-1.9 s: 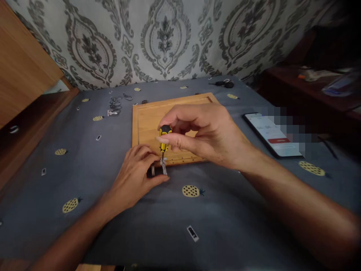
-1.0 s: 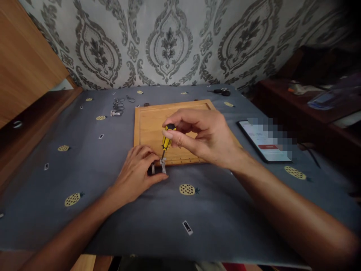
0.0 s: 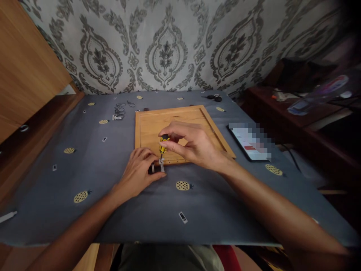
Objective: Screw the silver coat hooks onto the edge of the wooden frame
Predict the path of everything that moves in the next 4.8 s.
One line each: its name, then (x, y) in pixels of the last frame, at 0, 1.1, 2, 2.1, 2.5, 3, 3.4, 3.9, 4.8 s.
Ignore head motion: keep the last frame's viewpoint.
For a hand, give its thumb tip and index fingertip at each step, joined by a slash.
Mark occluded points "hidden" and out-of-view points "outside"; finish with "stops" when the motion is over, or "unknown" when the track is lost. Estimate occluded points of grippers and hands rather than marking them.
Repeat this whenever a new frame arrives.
left hand: (164, 173)/(160, 163) (164, 173)/(159, 164) (164, 175)/(158, 161) (161, 176)/(155, 159) (156, 175)/(151, 160) (156, 175)/(152, 162) (156, 175)/(152, 164) stops

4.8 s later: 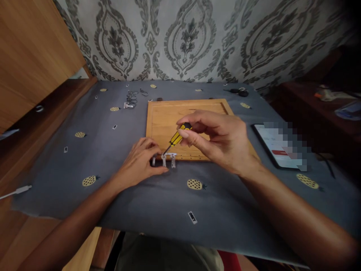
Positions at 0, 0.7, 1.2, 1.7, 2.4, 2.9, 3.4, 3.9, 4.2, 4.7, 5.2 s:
yellow and black screwdriver: (175, 139) (172, 142) (173, 143) (184, 136) (186, 135) (186, 138) (185, 139) (184, 140) (183, 140) (184, 140) (187, 138)
left hand: (166, 169)/(162, 158) (167, 169)/(162, 158) (167, 170)/(163, 158) (167, 169)/(161, 158) (170, 169)/(163, 155) (176, 170)/(171, 158) stops
right hand: (177, 132)/(176, 128) (173, 139)/(170, 133) (176, 139)/(169, 133) (186, 130)/(183, 123) (187, 130)/(184, 124) (186, 132)/(181, 128) (185, 133)/(182, 129) (183, 134)/(180, 132) (183, 134)/(178, 134) (184, 133)/(180, 129) (186, 130)/(184, 128)

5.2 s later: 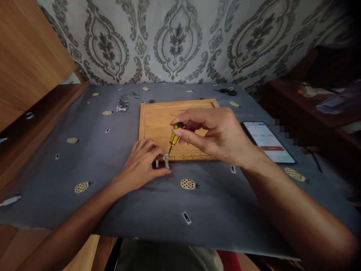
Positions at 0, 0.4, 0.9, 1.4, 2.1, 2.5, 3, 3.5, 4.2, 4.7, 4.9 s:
yellow and black screwdriver: (174, 139) (172, 140) (174, 137) (189, 120) (184, 129) (189, 141) stops
silver coat hook: (121, 109) (121, 109) (121, 109) (121, 109) (121, 109) (121, 109) (122, 108) (122, 114) (122, 124) (118, 123) (126, 124)
left hand: (169, 170)/(163, 159) (169, 170)/(163, 158) (151, 146)/(150, 146) (131, 137)/(133, 138) (120, 132)/(116, 127) (119, 116)/(115, 112) (120, 111)/(117, 107) unknown
right hand: (172, 131)/(171, 129) (172, 133)/(168, 132) (173, 131)/(172, 127) (194, 109)/(194, 103) (195, 121)/(197, 119) (197, 130)/(197, 127) (212, 127)/(207, 127) (209, 127)/(205, 129) (209, 128)/(205, 130) (207, 130)/(202, 132) (207, 133)/(200, 133)

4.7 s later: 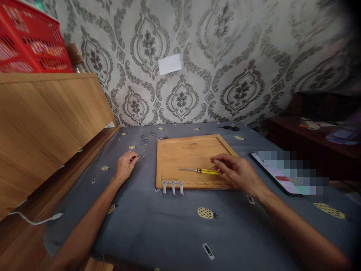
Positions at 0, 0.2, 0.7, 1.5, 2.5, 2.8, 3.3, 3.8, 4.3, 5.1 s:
silver coat hook: (142, 154) (148, 155) (198, 165) (211, 166) (205, 174) (201, 176) (196, 185) (192, 188) (192, 189) (195, 200)
left hand: (138, 156)/(137, 160) (145, 158)/(143, 161) (193, 169)/(188, 169) (188, 169)/(189, 171) (181, 164)/(181, 166) (180, 165)/(182, 166) (173, 165)/(177, 167) (168, 162)/(172, 163) (169, 163)/(173, 165) (160, 166)/(162, 166)
right hand: (212, 160)/(210, 162) (212, 162)/(208, 162) (207, 171)/(199, 165) (213, 173)/(218, 179) (207, 179)/(209, 187) (200, 181)/(202, 189) (197, 192)/(200, 199) (194, 197)/(195, 203) (193, 197)/(194, 203) (198, 209)/(198, 216)

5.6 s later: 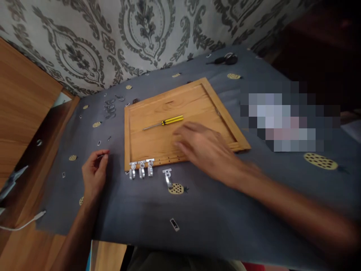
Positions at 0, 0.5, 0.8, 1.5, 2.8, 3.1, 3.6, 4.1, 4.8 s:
yellow and black screwdriver: (165, 122) (168, 123) (167, 116) (142, 140) (140, 151) (135, 154) (134, 155) (129, 157) (123, 160)
left hand: (108, 154)/(109, 152) (108, 155)/(109, 153) (109, 156)/(111, 154) (111, 157)/(114, 155) (114, 158)/(118, 156) (115, 158)/(118, 156) (116, 160)/(121, 159) (118, 162)/(122, 161) (118, 165)/(124, 164)
right hand: (178, 143)/(176, 144) (181, 125)/(176, 126) (171, 114)/(169, 113) (123, 142)/(138, 137) (129, 162)/(136, 157) (127, 164)/(122, 150) (121, 164)/(136, 155) (124, 158)/(123, 152) (121, 160)/(122, 156)

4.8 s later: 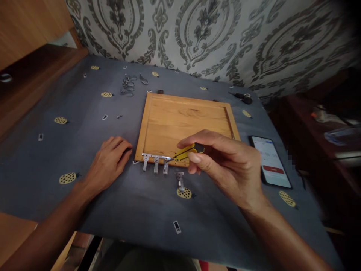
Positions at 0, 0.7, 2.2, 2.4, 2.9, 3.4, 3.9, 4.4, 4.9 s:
yellow and black screwdriver: (183, 154) (183, 154) (188, 154) (185, 152) (173, 153) (168, 153) (166, 154) (166, 154) (183, 155)
right hand: (183, 153)/(181, 148) (175, 160)/(191, 156) (182, 153)/(192, 152) (181, 148)/(192, 150) (165, 154)/(179, 151) (164, 159)/(163, 149) (157, 160)/(164, 156) (159, 158)/(167, 155) (184, 155)/(189, 151)

